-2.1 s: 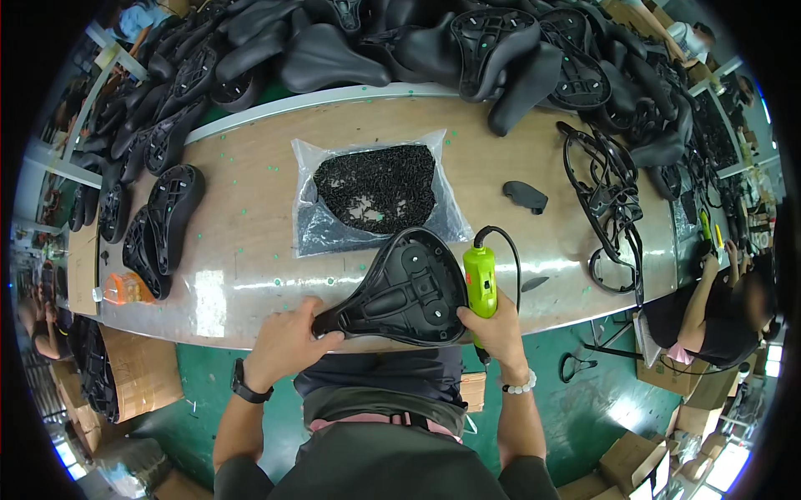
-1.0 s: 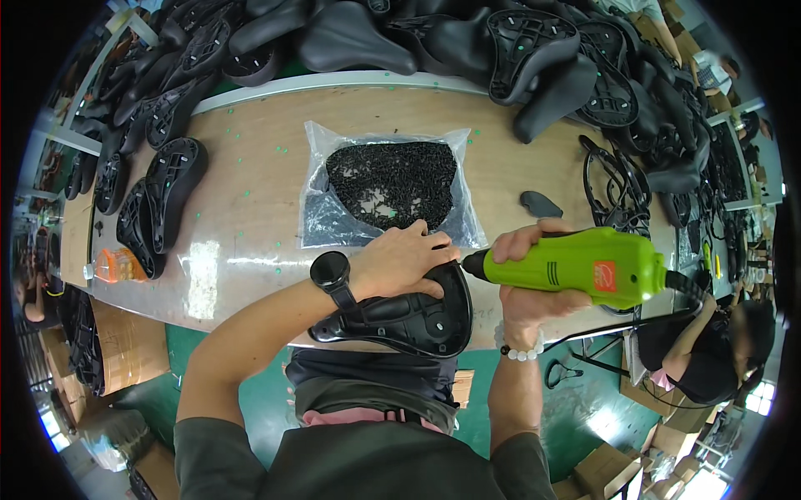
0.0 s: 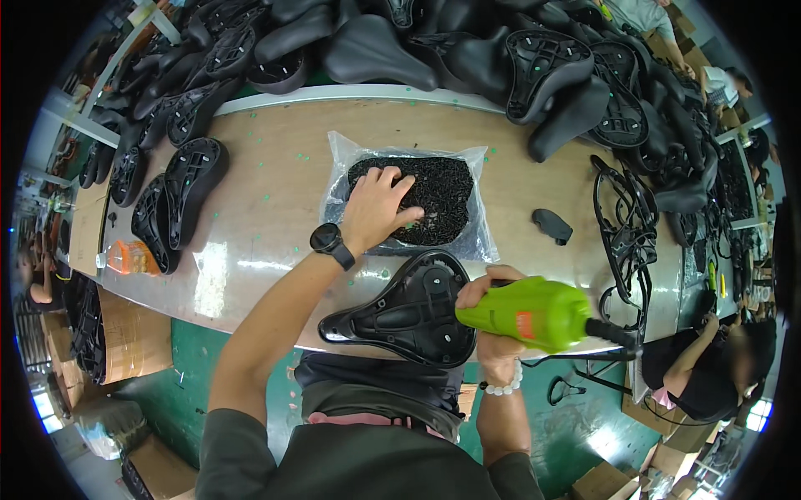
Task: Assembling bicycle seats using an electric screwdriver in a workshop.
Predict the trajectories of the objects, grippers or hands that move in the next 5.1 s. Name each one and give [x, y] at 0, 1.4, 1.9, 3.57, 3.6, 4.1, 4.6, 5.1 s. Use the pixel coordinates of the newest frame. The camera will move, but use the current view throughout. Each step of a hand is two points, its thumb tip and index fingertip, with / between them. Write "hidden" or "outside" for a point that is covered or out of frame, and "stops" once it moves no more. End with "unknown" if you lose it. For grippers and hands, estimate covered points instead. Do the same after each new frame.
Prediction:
green electric screwdriver: [526, 312] [581, 371] [572, 352] [576, 331] [579, 331] [576, 345] [547, 363] [550, 252]
black bicycle saddle: [407, 312] [427, 315] [424, 315] [411, 311] stops
left hand: [418, 207]/[411, 184] [460, 326]/[459, 313] [456, 322]/[445, 324] [442, 355]/[429, 339] [441, 354]/[428, 337] [433, 345]/[429, 331] [424, 339]/[419, 329] [419, 327]/[431, 312]
right hand: [505, 333]/[491, 267] [551, 431]/[547, 320] [574, 407]/[547, 306] [624, 388]/[568, 284] [626, 388]/[572, 284] [622, 407]/[572, 291] [551, 444]/[504, 316] [582, 309]/[518, 206]

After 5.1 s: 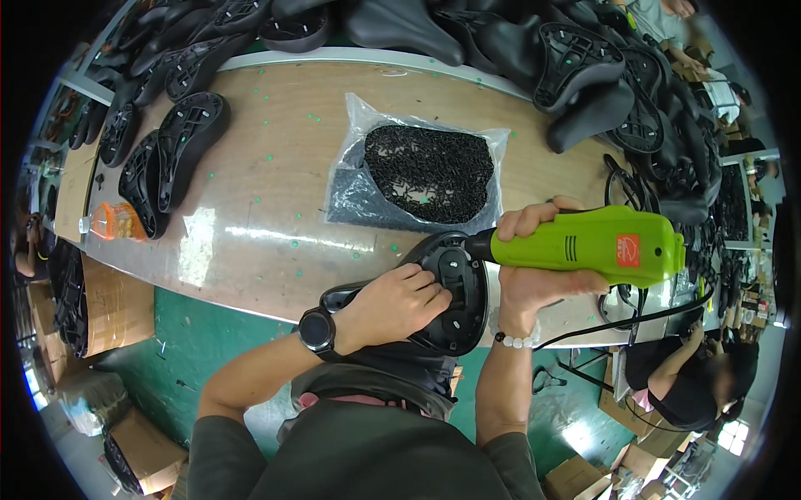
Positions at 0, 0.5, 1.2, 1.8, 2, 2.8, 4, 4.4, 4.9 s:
green electric screwdriver: [582, 245] [553, 208] [575, 362] [573, 371] [569, 355] [538, 401] [544, 396] [536, 304] [521, 297]
black bicycle saddle: [425, 294] [426, 294] [427, 297] [431, 301] [431, 301] [425, 292] [407, 296] stops
left hand: [429, 308]/[443, 294] [424, 309]/[445, 291] [451, 310]/[461, 288] [391, 166]/[388, 158] [392, 168]/[389, 163] [428, 363]/[430, 354] [395, 296]/[390, 272] [376, 294]/[381, 273] [375, 293]/[381, 271]
right hand: [609, 305]/[552, 194] [588, 246]/[509, 173] [526, 378]/[540, 312] [584, 429]/[553, 325] [581, 406]/[537, 309] [508, 464]/[502, 355] [544, 473]/[532, 337] [561, 390]/[513, 247] [550, 373]/[487, 240]

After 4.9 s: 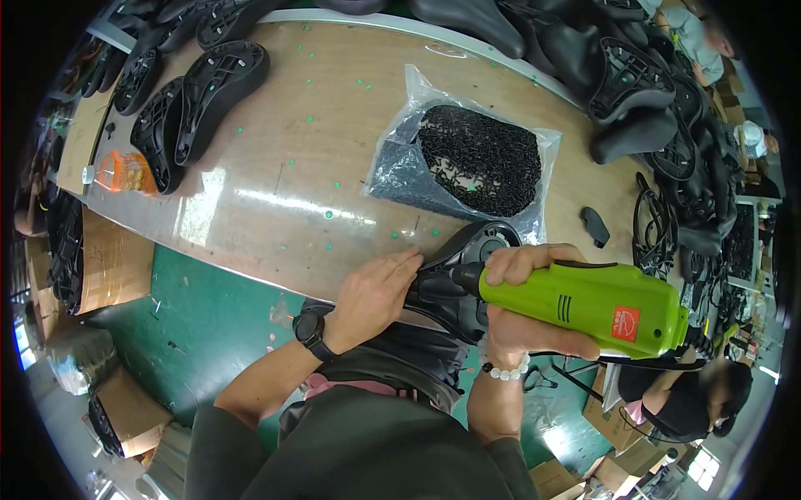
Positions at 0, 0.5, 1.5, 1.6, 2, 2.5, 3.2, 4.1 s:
green electric screwdriver: [578, 304] [550, 315] [608, 379] [608, 390] [599, 403] [586, 396] [521, 419] [536, 386]
left hand: [409, 277]/[420, 256] [409, 278]/[417, 259] [452, 178]/[438, 170] [458, 210]/[445, 199] [462, 313]/[458, 296] [432, 321]/[439, 293] [421, 317]/[422, 305] [427, 322]/[433, 306]
right hand: [591, 379]/[555, 244] [490, 286]/[480, 263] [609, 458]/[616, 317] [596, 465]/[616, 329] [590, 476]/[610, 344] [575, 473]/[588, 342] [492, 462]/[483, 359] [493, 357]/[508, 329]

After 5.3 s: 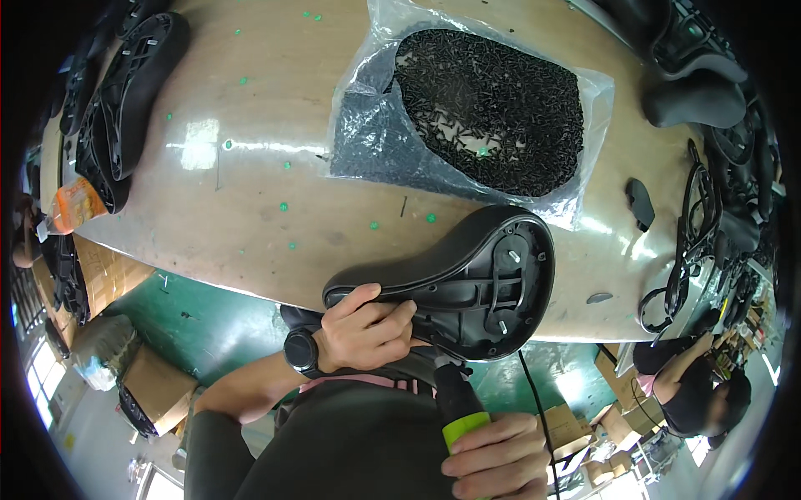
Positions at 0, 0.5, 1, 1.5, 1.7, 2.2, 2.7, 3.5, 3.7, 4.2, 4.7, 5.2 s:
green electric screwdriver: [473, 444] [484, 438] [516, 482] [552, 471] [539, 480] [478, 481] [599, 468] outside outside outside [466, 481] [395, 495]
black bicycle saddle: [461, 287] [458, 288] [462, 282] [462, 280] [464, 280] [464, 287] [456, 294] [466, 309] [458, 314] [442, 320] [419, 300] [415, 303]
left hand: [415, 330]/[396, 333] [412, 329]/[396, 332] [420, 332]/[419, 322] [423, 333]/[418, 327] [422, 333]/[415, 330] [418, 331]/[415, 328] [451, 205]/[426, 180] [444, 340]/[456, 333] [437, 345]/[448, 338] [392, 325]/[387, 285] [373, 312]/[362, 266] [373, 311]/[362, 266]
right hand: outside [486, 499]/[502, 491] outside/[547, 470] outside/[569, 451] outside/[548, 463] [438, 478]/[448, 466] outside/[646, 456] outside outside outside outside/[421, 443] outside/[364, 418]

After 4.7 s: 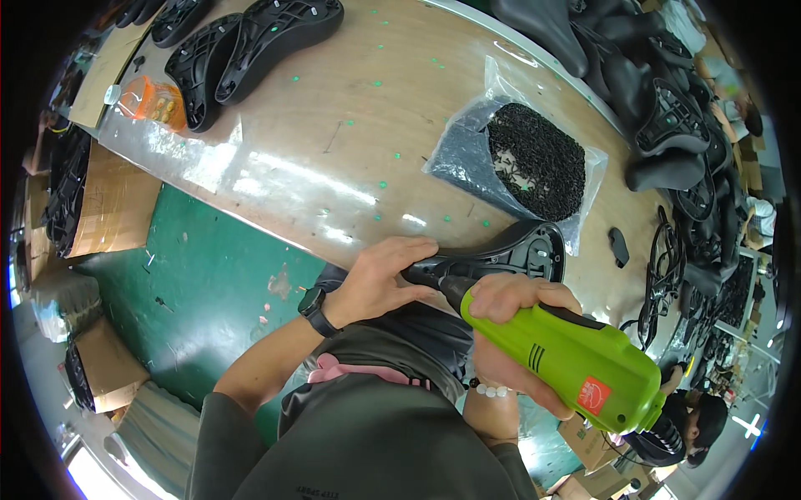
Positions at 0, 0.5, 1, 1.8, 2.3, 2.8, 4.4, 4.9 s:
green electric screwdriver: [561, 352] [532, 344] [625, 404] [632, 383] [632, 386] [597, 362] [572, 390] [618, 430]
black bicycle saddle: [491, 262] [493, 258] [513, 278] [514, 276] [519, 276] [509, 266] [499, 269] [508, 273]
left hand: [426, 292]/[434, 246] [426, 291]/[434, 246] [499, 155]/[504, 130] [474, 327]/[483, 314] [461, 315]/[478, 284] [457, 301]/[470, 286] [462, 302]/[463, 293] [468, 304]/[470, 287]
right hand: [545, 444]/[546, 291] [518, 409]/[503, 286] [618, 473]/[661, 357] [632, 445]/[654, 340] [629, 439]/[654, 340] [604, 420]/[598, 320] [552, 420]/[545, 323] [611, 455]/[594, 403]

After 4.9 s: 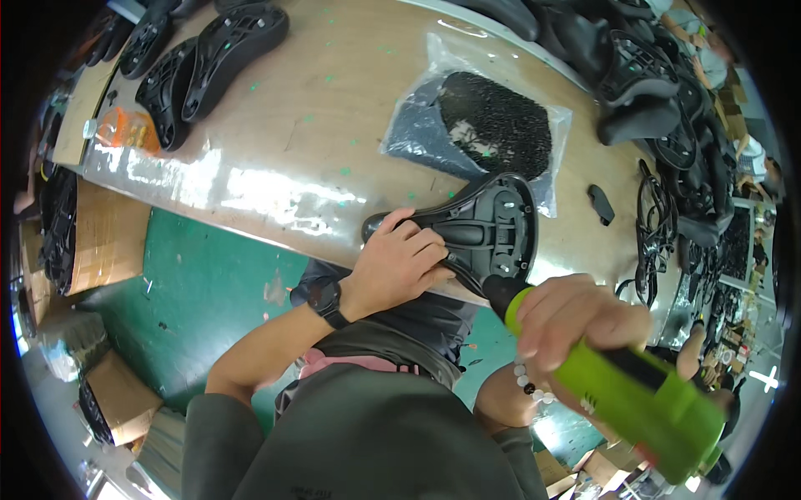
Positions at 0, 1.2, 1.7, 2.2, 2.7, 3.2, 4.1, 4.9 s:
green electric screwdriver: [607, 385] [727, 313] [650, 303] [639, 354] [624, 320] [619, 327] [600, 313] [593, 302]
black bicycle saddle: [230, 52] [230, 52] [230, 52] [230, 52] [230, 52] [241, 53] [506, 221] [487, 244]
black plastic saddle trim frame: [642, 275] [642, 275] [642, 275] [642, 275] [642, 275] [642, 275] [610, 260] [594, 190]
left hand: [442, 277]/[440, 258] [465, 113]/[459, 106] [469, 128]/[466, 123] [476, 223]/[486, 230] [443, 174]/[431, 149] [235, 98]/[206, 73] [542, 298]/[555, 266] [569, 185]/[564, 197]
right hand: [604, 417]/[570, 354] [745, 308]/[736, 304] [657, 310]/[639, 259] [620, 367]/[633, 307] [648, 362]/[644, 292] [632, 338]/[614, 303] [604, 302]/[593, 298] [596, 294]/[590, 282]

